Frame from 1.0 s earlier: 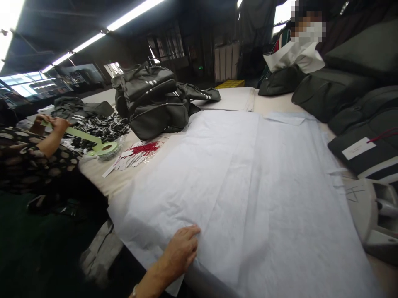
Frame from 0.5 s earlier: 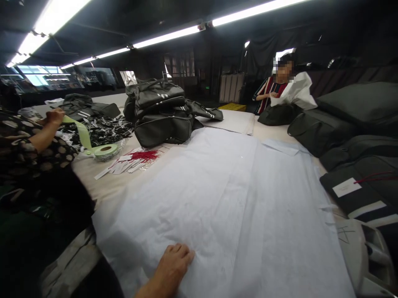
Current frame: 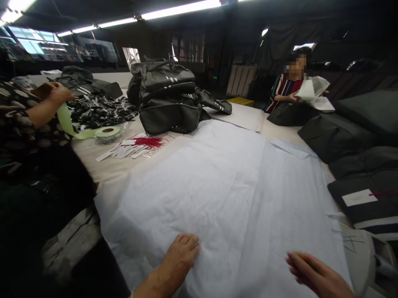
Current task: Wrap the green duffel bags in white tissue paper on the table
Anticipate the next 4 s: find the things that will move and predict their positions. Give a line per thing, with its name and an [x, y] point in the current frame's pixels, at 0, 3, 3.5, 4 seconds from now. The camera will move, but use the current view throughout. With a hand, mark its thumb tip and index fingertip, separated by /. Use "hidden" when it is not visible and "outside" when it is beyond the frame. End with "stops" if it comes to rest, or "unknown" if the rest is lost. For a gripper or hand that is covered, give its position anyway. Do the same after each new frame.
white tissue paper sheet: [193, 203] [193, 203] [199, 184] [198, 184]
left hand: [195, 253]/[200, 247] [223, 209]/[227, 196] stops

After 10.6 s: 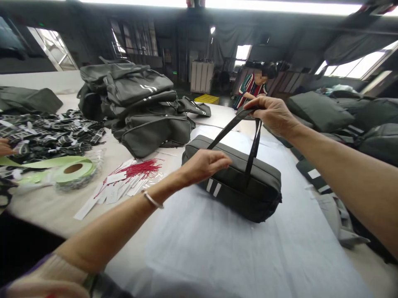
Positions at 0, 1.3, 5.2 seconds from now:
green duffel bag with white stripes and tag: [232, 178] [237, 177] [235, 186]
left hand: [230, 159]/[229, 164] outside/[226, 289] [170, 199]/[181, 190]
right hand: [249, 116]/[244, 109] [259, 108]/[260, 102] unknown

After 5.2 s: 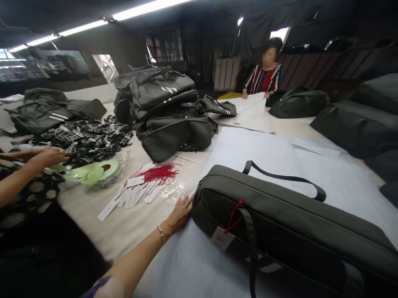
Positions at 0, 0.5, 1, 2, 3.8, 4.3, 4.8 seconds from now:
green duffel bag with white stripes and tag: [289, 236] [289, 236] [271, 226] [285, 249] [258, 205] [242, 220] [242, 220]
left hand: [186, 212]/[198, 203] [195, 177]/[199, 166] [242, 221]/[250, 217] [321, 162]/[306, 168] [289, 195]/[278, 190] [235, 145]/[232, 138] [224, 143]/[222, 137]

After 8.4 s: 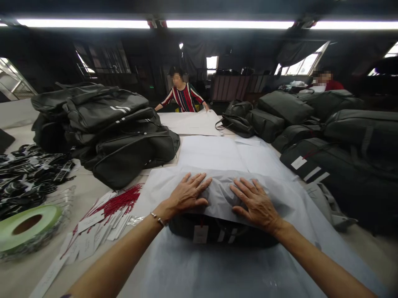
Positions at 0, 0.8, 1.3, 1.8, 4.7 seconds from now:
white tissue paper sheet: [221, 192] [222, 187] [222, 187] [231, 275] [218, 189]
left hand: [208, 204]/[211, 180] [127, 277]/[105, 266] outside outside [267, 203]/[283, 192]
right hand: [234, 207]/[230, 186] [300, 284]/[296, 278] outside outside [326, 205]/[306, 192]

